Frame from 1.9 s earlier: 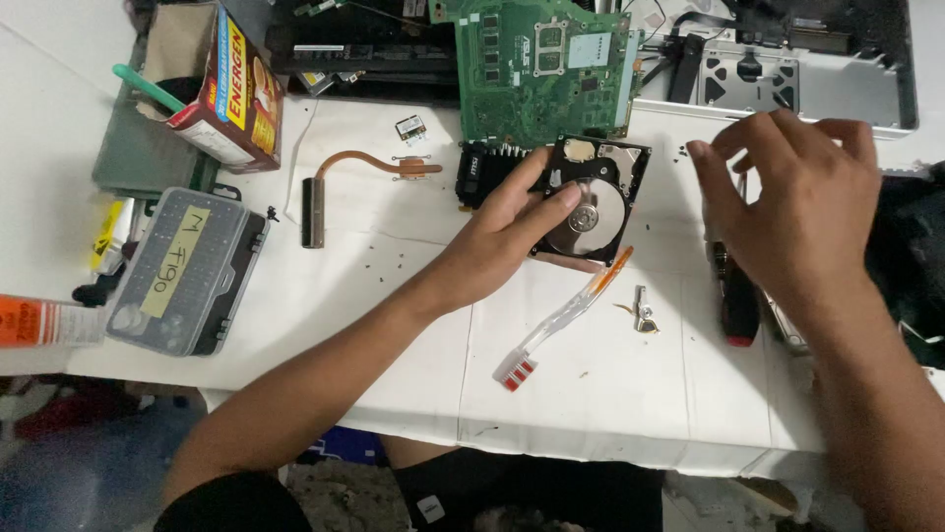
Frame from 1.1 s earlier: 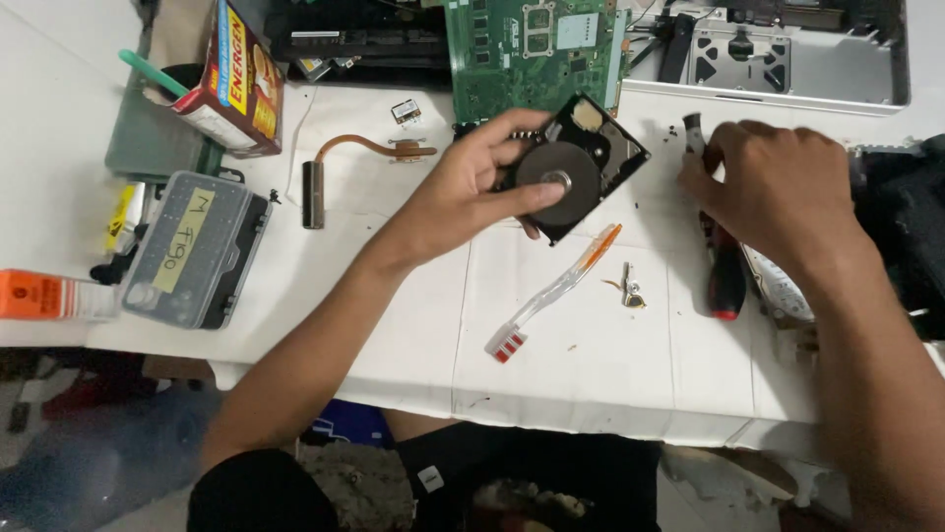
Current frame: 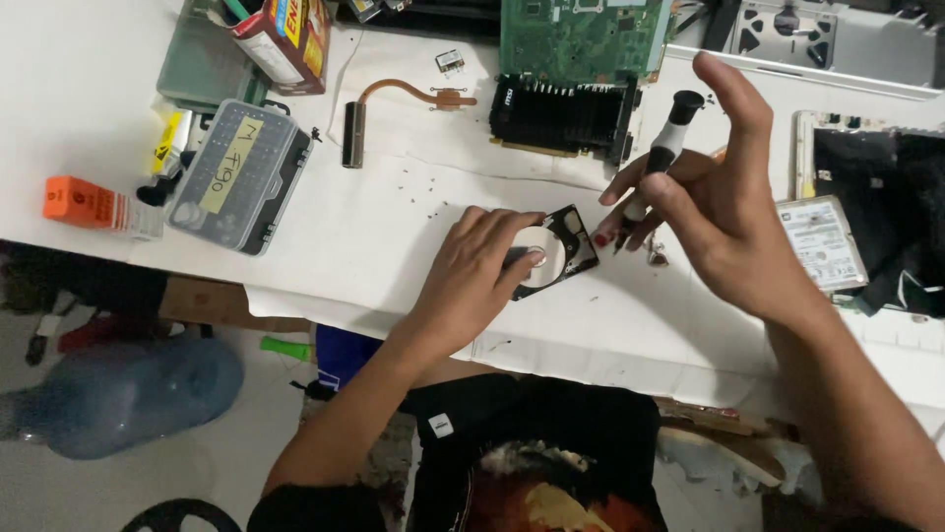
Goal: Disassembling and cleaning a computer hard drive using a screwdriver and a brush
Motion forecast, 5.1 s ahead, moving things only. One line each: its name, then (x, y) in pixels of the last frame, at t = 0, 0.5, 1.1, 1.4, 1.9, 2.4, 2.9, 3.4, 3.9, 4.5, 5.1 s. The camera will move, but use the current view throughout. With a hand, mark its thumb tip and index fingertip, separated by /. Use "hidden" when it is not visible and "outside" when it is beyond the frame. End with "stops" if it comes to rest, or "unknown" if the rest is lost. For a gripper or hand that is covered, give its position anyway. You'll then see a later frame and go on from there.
open hard drive with exposed platter: (549, 251) (547, 248) (541, 248) (534, 254) (529, 269) stops
black and silver precision screwdriver: hidden (511, 115) (489, 130) (448, 188) (425, 199) (405, 209) (423, 206) (420, 197) (438, 196) (434, 196) hidden
left hand: (538, 257)/(542, 222) (529, 265)/(534, 241) (524, 262)/(523, 255) (518, 266)/(529, 229) (521, 268)/(526, 232) (520, 263)/(524, 253) (521, 268)/(523, 257) (524, 264)/(525, 256) (525, 267)/(528, 216) (525, 271)/(524, 220) (508, 335)/(520, 260)
right hand: (647, 184)/(693, 69) (584, 214)/(636, 162) (562, 228)/(599, 171) (552, 256)/(555, 206) (607, 222)/(533, 248) (564, 244)/(569, 243) (549, 262)/(540, 216) (600, 215)/(567, 233) (590, 231)/(587, 244) (584, 219)/(563, 226) (599, 232)/(566, 244)

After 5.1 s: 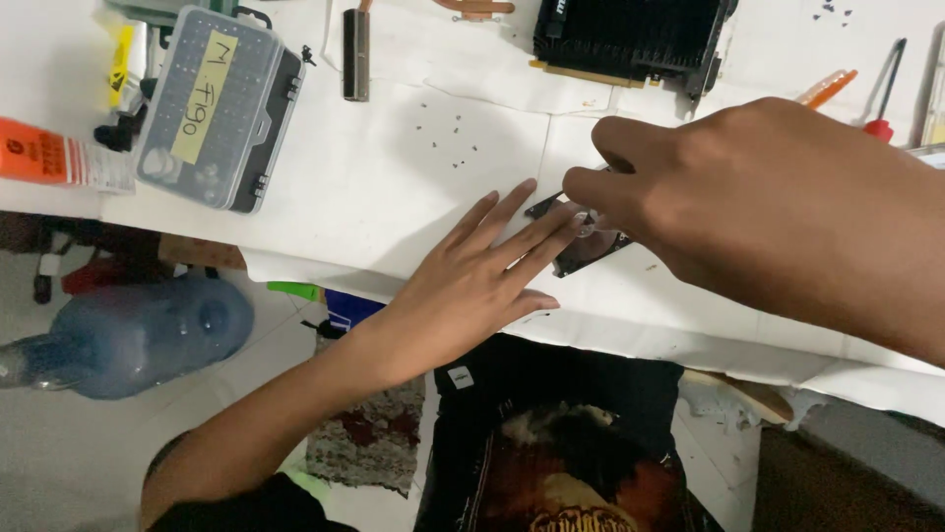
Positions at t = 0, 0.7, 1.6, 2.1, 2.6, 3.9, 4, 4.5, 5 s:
open hard drive with exposed platter: (589, 232) (587, 228) (579, 225) (580, 224) (570, 228) (588, 201) stops
black and silver precision screwdriver: hidden hidden (601, 209) (603, 206) (585, 225) (628, 281) (629, 283) (622, 293) (615, 289)
left hand: (553, 309)/(576, 223) (556, 304)/(583, 230) (561, 300)/(582, 228) (562, 300)/(585, 229) (580, 266)/(537, 192) (576, 233)/(572, 236) (579, 236)/(562, 249) (571, 226)/(553, 245) (568, 231)/(558, 241)
right hand: (692, 193)/(645, 208) (692, 191)/(617, 205) (623, 226)/(660, 195) (623, 233)/(666, 202) (689, 202)/(634, 208) (736, 330)/(635, 286) (724, 333)/(635, 290) (676, 344)/(629, 292) (643, 325)/(629, 291)

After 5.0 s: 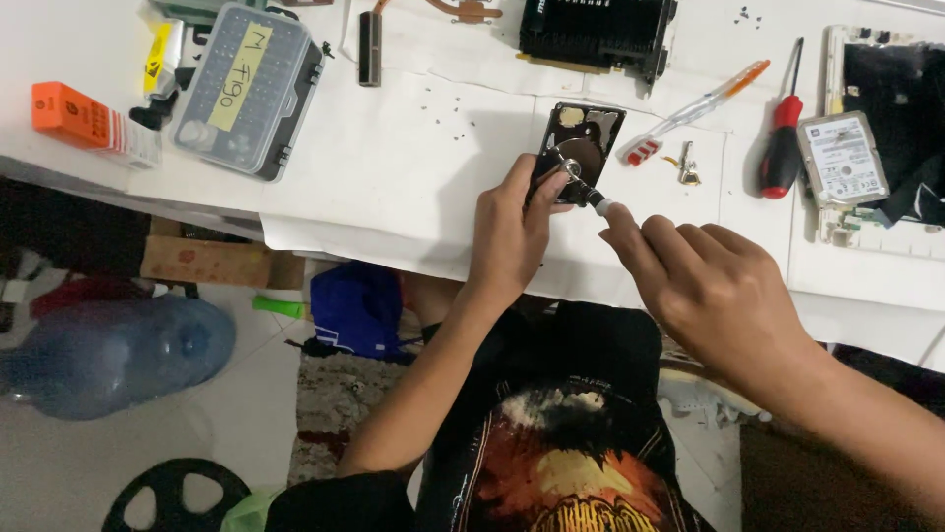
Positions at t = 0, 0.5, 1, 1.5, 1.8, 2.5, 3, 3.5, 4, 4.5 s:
open hard drive with exposed platter: (577, 152) (583, 154) (572, 141) (727, 21) outside (715, 6) outside outside outside outside
black and silver precision screwdriver: (604, 207) (620, 206) (736, 176) outside outside outside outside outside stops
clear and orange toothbrush: (694, 109) (694, 109) (694, 109) (694, 109) (694, 109) (694, 109) (694, 109) (743, 65) outside (739, 17)
left hand: (562, 172)/(553, 189) (566, 176)/(551, 194) (559, 173)/(564, 174) (710, 58)/(703, 25) (738, 37)/outside (700, 56)/(688, 20) (705, 27)/outside outside outside outside
right hand: (628, 237)/(615, 205) (607, 224)/(637, 221) (733, 181)/(727, 167) outside outside (780, 60)/(774, 41) (731, 100)/(725, 71) (725, 90)/(716, 61) (754, 17)/outside (768, 24)/(758, 27)

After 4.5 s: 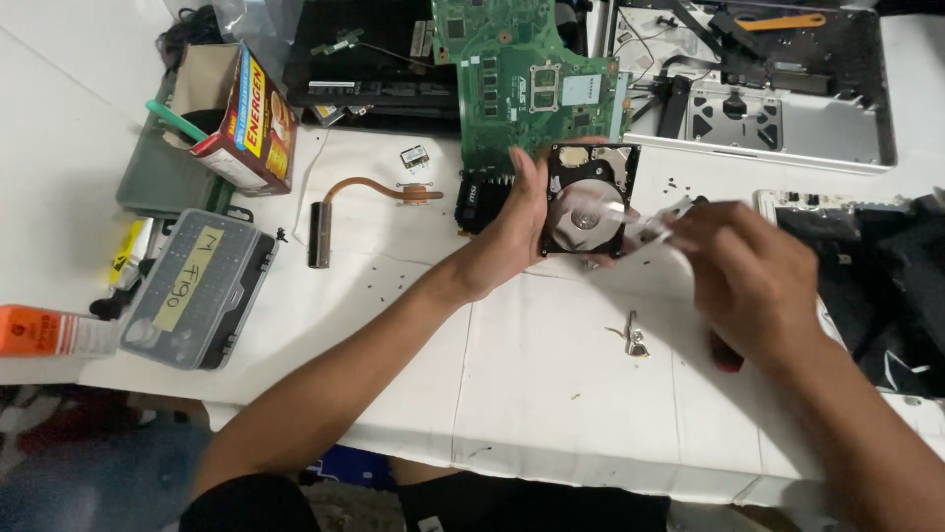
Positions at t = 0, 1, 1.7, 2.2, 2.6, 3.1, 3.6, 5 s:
open hard drive with exposed platter: (589, 199) (585, 201) (601, 216) (606, 223) (603, 217) (605, 224) (617, 225) (615, 216)
clear and orange toothbrush: (650, 228) (675, 201) (688, 267) (658, 312) (671, 366) (648, 345) (694, 333) (679, 326)
left hand: (507, 156)/(545, 148) (516, 153)/(611, 144) (535, 183)/(555, 158) (541, 186)/(569, 158) (537, 186)/(549, 158) (559, 193)/(564, 163) (591, 220)/(591, 163) (578, 224)/(568, 170)
right hand: (682, 228)/(673, 231) (705, 200)/(695, 197) (677, 264)/(701, 235) (614, 286)/(638, 217) (622, 316)/(613, 296) (616, 295)/(619, 236) (641, 278)/(634, 231) (633, 279)/(621, 224)

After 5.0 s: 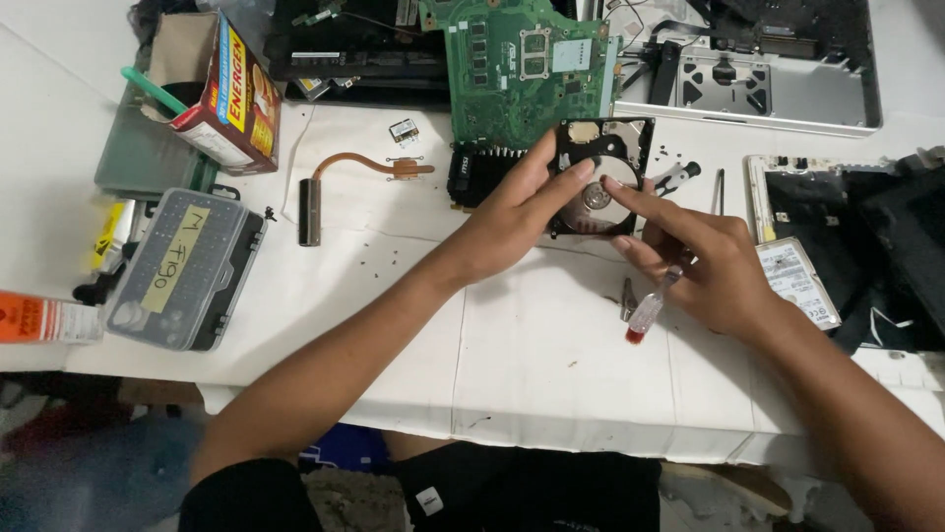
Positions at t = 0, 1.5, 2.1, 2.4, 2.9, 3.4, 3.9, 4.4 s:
open hard drive with exposed platter: (602, 177) (593, 179) (599, 192) (603, 197) (593, 185) stops
clear and orange toothbrush: (667, 281) (684, 300) (639, 319) (650, 327) (659, 326) stops
left hand: (567, 185)/(555, 134) (564, 147)/(544, 125) (556, 155)/(582, 133) (560, 166)/(562, 133) (540, 136)/(612, 133) stops
right hand: (622, 240)/(609, 184) (645, 239)/(674, 273) (594, 281)/(574, 229) (603, 287)/(600, 231) (604, 286)/(594, 248) (600, 295)/(590, 254) stops

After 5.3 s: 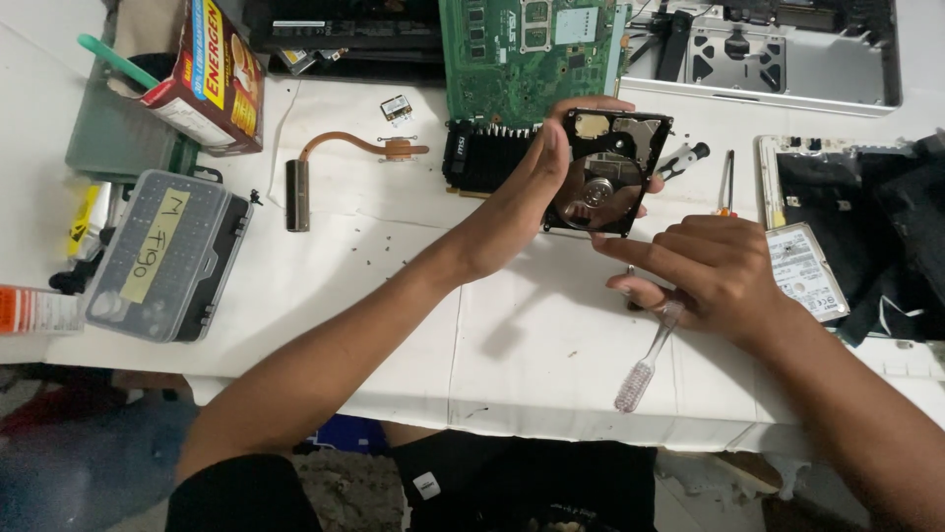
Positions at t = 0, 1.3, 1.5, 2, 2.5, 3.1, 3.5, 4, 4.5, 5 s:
clear and orange toothbrush: (669, 322) (665, 326) (667, 324) (668, 324) (660, 311) (669, 308) (689, 306) (698, 308) (654, 299) (706, 306)
left hand: (553, 124)/(624, 118) (544, 131)/(626, 121) (546, 129)/(628, 123) (551, 140)/(577, 100) (550, 136)/(631, 128) (557, 139)/(634, 132) (557, 132)/(637, 130) (556, 144)/(583, 107) (555, 141)/(634, 132) (591, 151)/(569, 114)
right hand: (612, 285)/(601, 247) (618, 281)/(601, 239) (624, 278)/(603, 238) (621, 276)/(602, 241) (622, 268)/(620, 206) (635, 254)/(674, 267) (652, 237)/(640, 238) (655, 247)/(689, 297) (612, 258)/(608, 206) (658, 244)/(692, 285)

